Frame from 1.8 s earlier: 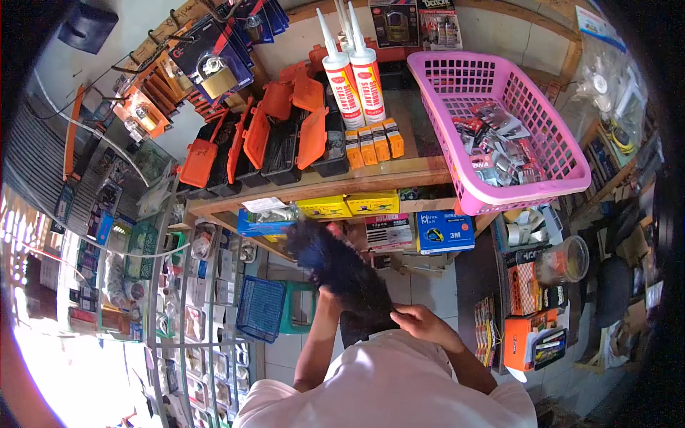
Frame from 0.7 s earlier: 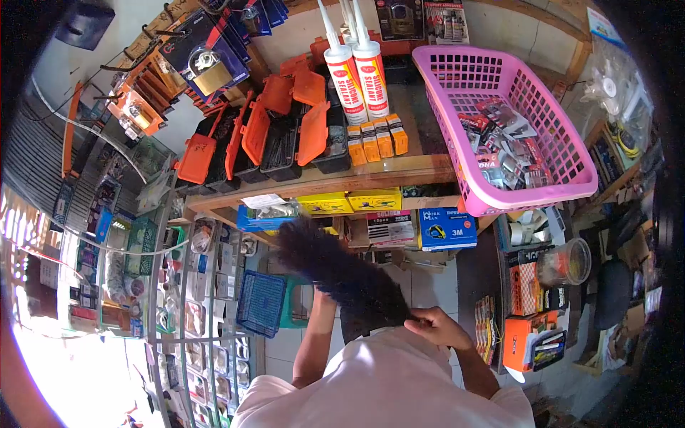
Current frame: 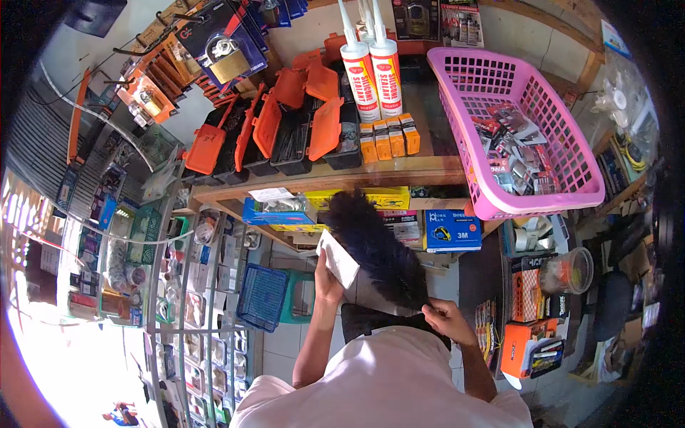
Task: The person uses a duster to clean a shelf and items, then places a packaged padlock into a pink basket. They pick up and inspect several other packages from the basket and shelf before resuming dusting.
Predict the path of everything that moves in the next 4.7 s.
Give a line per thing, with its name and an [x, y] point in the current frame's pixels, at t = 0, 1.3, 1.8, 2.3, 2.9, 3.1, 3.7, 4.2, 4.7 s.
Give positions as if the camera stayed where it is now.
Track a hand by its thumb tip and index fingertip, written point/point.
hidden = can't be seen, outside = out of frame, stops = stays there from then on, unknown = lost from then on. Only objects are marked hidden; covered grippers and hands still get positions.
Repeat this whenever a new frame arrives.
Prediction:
black feather duster with pink handle: [380, 251] [357, 266] [354, 287] [362, 273] [427, 151] stops
red HONA padlock package: [337, 258] [319, 261] [326, 242] [318, 265] [332, 263] [328, 265] [366, 282] [385, 321] [374, 48]
left hand: [321, 250]/[333, 241] [303, 248]/[322, 232] [299, 246]/[319, 230] [295, 254]/[306, 236] [300, 254]/[322, 237] [294, 256]/[317, 239] [348, 265]/[373, 258] [368, 346]/[375, 302] [280, 2]/outside
right hand: [424, 307]/[429, 319] [402, 320]/[396, 307] [414, 319]/[410, 313] [418, 320]/[418, 326] [448, 186]/[440, 191] [462, 190]/[439, 193] [435, 296]/[423, 276] [399, 330]/[360, 277] [349, 168]/[358, 65]

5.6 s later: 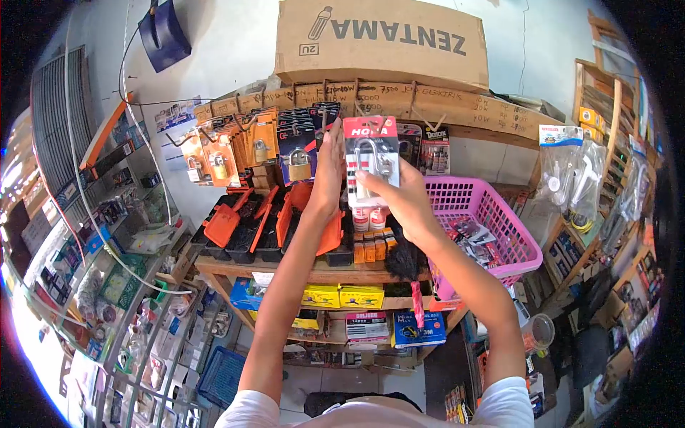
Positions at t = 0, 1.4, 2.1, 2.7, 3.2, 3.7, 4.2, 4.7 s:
black feather duster with pink handle: [406, 257] [406, 257] [406, 257] [406, 257] [406, 257] [406, 257] [402, 257] [358, 312]
red HONA padlock package: [371, 163] [354, 134] stops
red HONA padlock package: hidden hidden [474, 233] [472, 195] [436, 255] [364, 309] [354, 313] [323, 300]
left hand: [327, 131]/[341, 120] [341, 145]/[350, 134] [439, 320]/[454, 283] [436, 309]/[453, 278] [430, 278]/[439, 260] [351, 301]/[375, 298] [338, 301]/[364, 297] [298, 290]/[324, 279]
right hand: [363, 173]/[367, 167] [427, 206]/[434, 196] [466, 241]/[476, 233] [479, 218]/[490, 193] [444, 295]/[460, 251] [425, 331]/[438, 298] [415, 298]/[405, 293] [395, 384]/[395, 370]

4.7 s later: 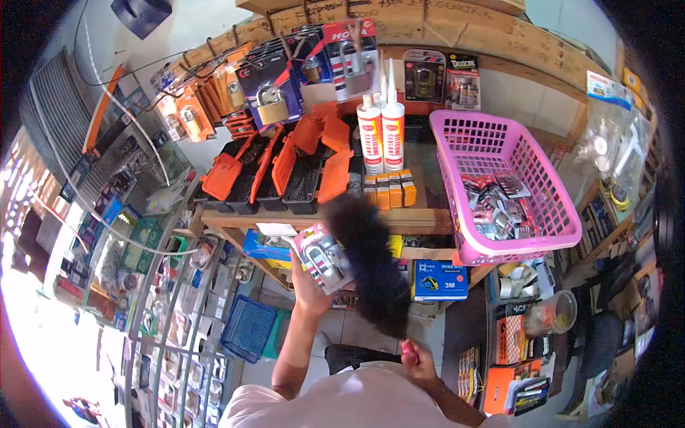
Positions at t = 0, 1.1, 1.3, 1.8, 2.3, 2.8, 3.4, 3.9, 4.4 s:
black feather duster with pink handle: [370, 265] [328, 288] [332, 286] [330, 285] [351, 280] [339, 281] [339, 281] [326, 300] [338, 291]
red HONA padlock package: [323, 259] [304, 235] [282, 236] [290, 247] [296, 258] hidden hidden [310, 252] [280, 252]
left hand: [294, 248]/[326, 233] [278, 247]/[305, 230] [265, 246]/[292, 224] [306, 256]/[318, 242] [277, 248]/[301, 231] [291, 247]/[318, 232] [288, 249]/[314, 235] [297, 257]/[319, 243] [266, 257]/[294, 240]

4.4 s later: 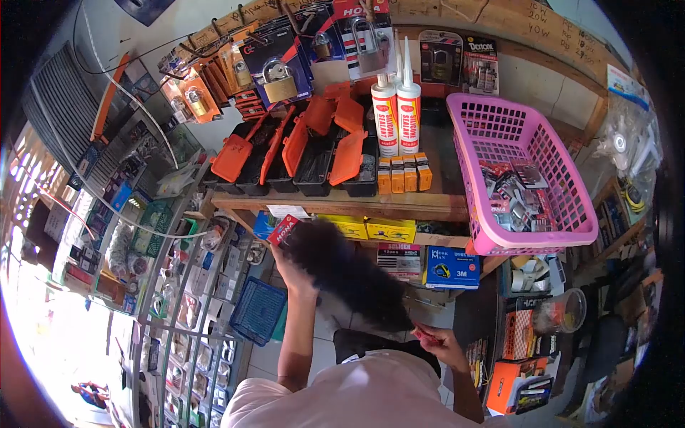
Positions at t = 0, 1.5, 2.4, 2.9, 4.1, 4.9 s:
black feather duster with pink handle: [348, 276] [346, 288] [338, 278] [355, 253] [435, 174] [435, 182]
red HONA padlock package: [289, 235] [312, 240] [321, 234] [316, 253] [328, 258] [400, 302]
left hand: [275, 240]/[304, 223] [297, 250]/[317, 237] [290, 247]/[308, 228] [297, 249]/[321, 234] [327, 262]/[331, 248] [402, 330]/[409, 310]
right hand: [421, 341]/[418, 322] [422, 340]/[417, 322] [409, 333]/[404, 317] [409, 326]/[408, 308] [463, 245]/[445, 238] [420, 307]/[396, 267]

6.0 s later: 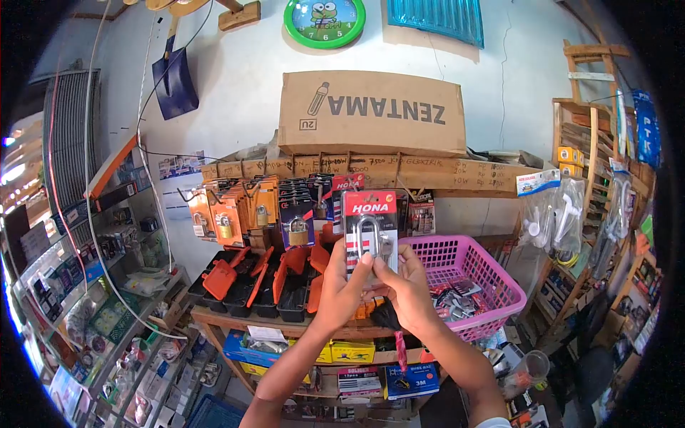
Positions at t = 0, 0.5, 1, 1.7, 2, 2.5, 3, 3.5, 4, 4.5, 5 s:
red HONA padlock package: [369, 233] [360, 221] [351, 204] stops
left hand: [367, 255]/[364, 240] [348, 237]/[342, 220] [345, 232]/[334, 210] [360, 269]/[342, 238] [413, 320]/[407, 277] [418, 353]/[422, 311] [433, 360]/[440, 325] [428, 369]/[439, 338] [429, 364]/[443, 334] [423, 343]/[449, 326] [422, 346]/[448, 326]
right hand: [379, 261]/[383, 256] [364, 237]/[370, 237] [353, 220]/[358, 219] [447, 287]/[451, 284] [470, 290]/[479, 290] [454, 291]/[467, 288] [456, 303]/[459, 295] [471, 310]/[458, 293] [486, 309]/[484, 301] [476, 308]/[458, 290] [464, 308]/[470, 306]

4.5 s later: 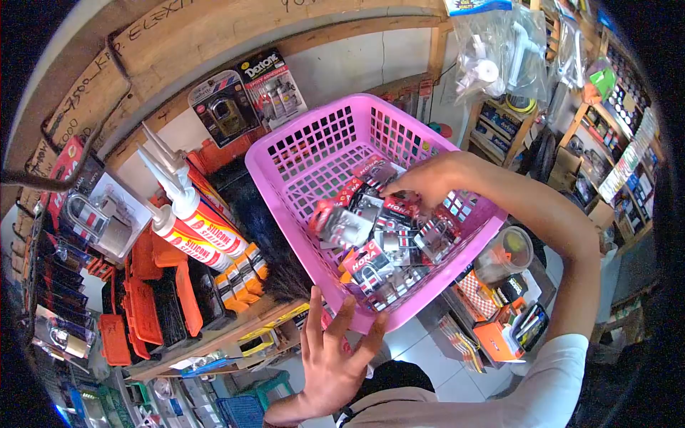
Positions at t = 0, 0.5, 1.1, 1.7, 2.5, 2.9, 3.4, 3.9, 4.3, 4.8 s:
black feather duster with pink handle: [278, 262] [278, 262] [278, 262] [278, 262] [278, 262] [278, 262] [278, 262] [278, 262] [278, 262] [294, 290]
red HONA padlock package: hidden hidden hidden [390, 182] [395, 161] [523, 184] [442, 354] [390, 374] [375, 386] [359, 406]
small red padlock package: hidden [390, 213] [351, 160] [348, 169] stops
left hand: [356, 343]/[390, 317] [356, 345]/[388, 318] [355, 345]/[387, 319] [355, 347]/[385, 317] [352, 345]/[380, 314] [387, 364]/[386, 335] [416, 352]/[439, 340] [372, 343]/[404, 344] [361, 366]/[374, 363] [331, 399]/[349, 389]
right hand: [421, 221]/[381, 195] [400, 221]/[409, 210] [360, 141]/[367, 145] [371, 169]/[370, 150] [392, 168]/[399, 144] [530, 217]/[517, 137] [448, 368]/[441, 333] [397, 349]/[403, 333] [343, 342]/[326, 343] [332, 396]/[325, 378]

